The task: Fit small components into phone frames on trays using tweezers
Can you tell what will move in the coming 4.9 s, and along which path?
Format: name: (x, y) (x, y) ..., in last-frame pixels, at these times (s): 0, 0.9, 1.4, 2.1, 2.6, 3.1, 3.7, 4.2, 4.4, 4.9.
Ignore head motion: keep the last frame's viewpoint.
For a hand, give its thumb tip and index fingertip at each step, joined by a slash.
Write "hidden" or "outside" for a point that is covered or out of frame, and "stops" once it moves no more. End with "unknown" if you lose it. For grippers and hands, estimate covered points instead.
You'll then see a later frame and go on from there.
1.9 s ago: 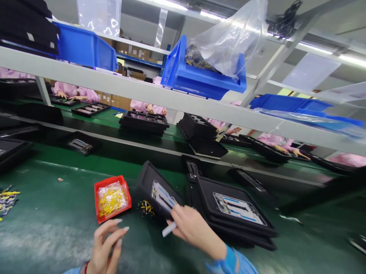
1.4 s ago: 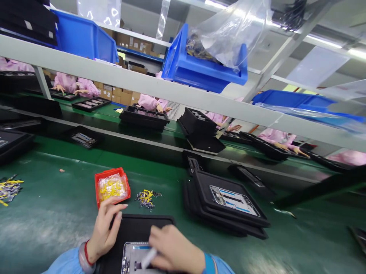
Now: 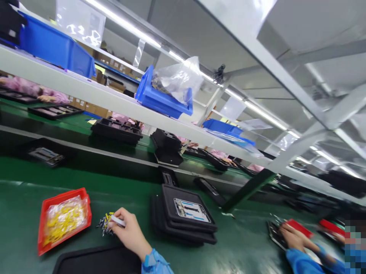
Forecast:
silver tweezers: (117, 221) (116, 224) (117, 225) (118, 205) (108, 217) (111, 209) (109, 204) (105, 208) (105, 209) (97, 216)
small component strip with yellow tab: hidden hidden (108, 227) (101, 205) (97, 217) (96, 211) (94, 209) (91, 212) (92, 212) (86, 216)
right hand: (109, 227)/(111, 224) (108, 233)/(109, 229) (107, 235)/(106, 227) (103, 208)/(98, 210) (101, 221)/(96, 224) (98, 215)/(100, 218) (100, 212)/(96, 214) (97, 213)/(92, 217) (98, 212)/(97, 209) (98, 219)/(87, 218)

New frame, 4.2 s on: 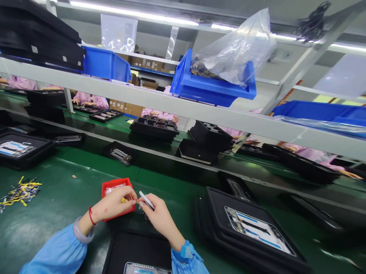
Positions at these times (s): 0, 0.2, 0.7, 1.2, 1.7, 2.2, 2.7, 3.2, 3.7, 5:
silver tweezers: (146, 200) (146, 200) (140, 205) (139, 189) (148, 191) (187, 252) (189, 263) (187, 264) (185, 268) (185, 268)
small component strip with yellow tab: (136, 201) (136, 200) (132, 203) (110, 203) (117, 227) (140, 247) (162, 267) stops
left hand: (134, 201)/(135, 203) (130, 200)/(133, 203) (130, 205)/(133, 207) (110, 206)/(111, 209) (118, 225)/(121, 227) outside (153, 269)/outside (155, 269)/outside (156, 269)/outside outside
right hand: (140, 203)/(136, 205) (141, 202)/(140, 199) (141, 208)/(132, 205) (136, 193)/(131, 195) (141, 191)/(138, 201) (187, 241)/(180, 253) (178, 267)/(177, 264) (174, 265)/(174, 269) (174, 268)/(173, 273) (175, 268)/(172, 270)

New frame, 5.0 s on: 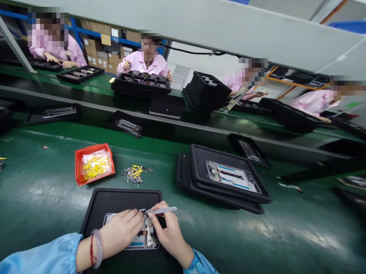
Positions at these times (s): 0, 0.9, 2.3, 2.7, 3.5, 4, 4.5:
silver tweezers: (161, 211) (163, 211) (180, 219) (163, 211) (159, 211) (158, 211) (156, 210)
left hand: (138, 225)/(146, 219) (136, 219)/(144, 219) (134, 222)/(144, 218) (132, 221)/(142, 218) (132, 213)/(135, 216) stops
right hand: (152, 212)/(150, 213) (155, 213)/(155, 213) (162, 213)/(165, 214) (153, 212)/(155, 211) (148, 212)/(151, 211) (147, 212)/(150, 210) (144, 211)/(143, 212)

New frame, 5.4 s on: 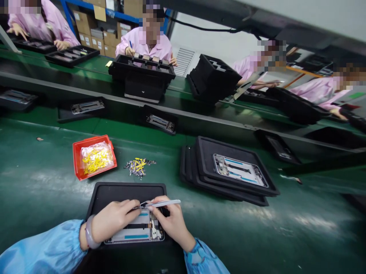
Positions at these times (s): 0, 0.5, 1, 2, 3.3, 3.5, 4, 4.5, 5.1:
silver tweezers: (161, 204) (162, 204) (162, 207) (162, 213) (158, 208) (157, 209) (167, 204) (183, 200) (176, 213)
left hand: (134, 211)/(141, 212) (136, 209)/(140, 211) (135, 211)/(140, 211) (135, 210)/(141, 210) (129, 211)/(139, 212) (129, 210)/(139, 212) (135, 208)/(140, 207) (126, 210)/(141, 206) (125, 206)/(138, 205)
right hand: (149, 205)/(149, 205) (150, 206)/(149, 205) (150, 207)/(148, 208) (152, 211)/(147, 212) (152, 209)/(147, 209) (151, 209)/(145, 210) (159, 204)/(155, 203) (172, 198)/(172, 196) (168, 210)/(170, 214)

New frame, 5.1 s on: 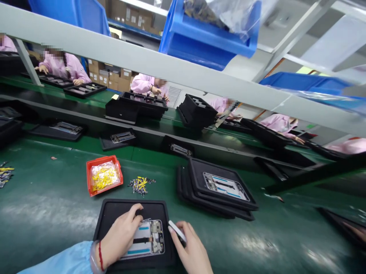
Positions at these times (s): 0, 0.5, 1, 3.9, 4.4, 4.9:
silver tweezers: (177, 231) (178, 238) (215, 209) hidden (162, 180) (148, 178)
black tray with phone frame: (134, 234) (136, 235) (170, 197) (224, 185) stops
black tray with phone frame: hidden hidden hidden (149, 231) (130, 241) (126, 235)
left hand: (129, 224)/(141, 223) (132, 223)/(144, 226) (122, 215)/(130, 205) (117, 226)/(124, 204) (93, 228)/(100, 199) (89, 223)/(102, 201)
right hand: (170, 228)/(172, 234) (168, 236)/(171, 240) (190, 200)/(193, 202) unknown

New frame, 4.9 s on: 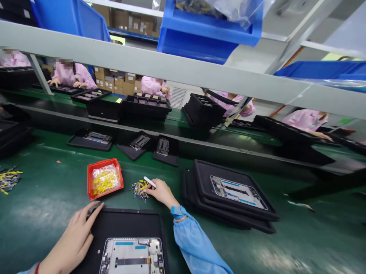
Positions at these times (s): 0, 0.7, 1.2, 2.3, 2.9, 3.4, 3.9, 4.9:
silver tweezers: (150, 182) (152, 179) (148, 173) (144, 177) (138, 188) (140, 181) (136, 183) (132, 187)
small component strip with yellow tab: hidden hidden (144, 178) (130, 176) (130, 187) (130, 178) (126, 182) (124, 184)
left hand: (88, 228)/(101, 205) (125, 175)/(134, 172) (128, 179)/(132, 177) (127, 177)/(129, 175) (124, 186)/(128, 190) (101, 173)/(101, 179) (99, 172)/(100, 176) (122, 185)/(125, 185)
right hand: (144, 191)/(148, 191) (147, 187)/(147, 188) (144, 176)/(145, 177) (133, 177)/(132, 179) (137, 190)/(131, 189) (137, 181)/(130, 181) (133, 184)/(128, 183) (131, 188)/(124, 187)

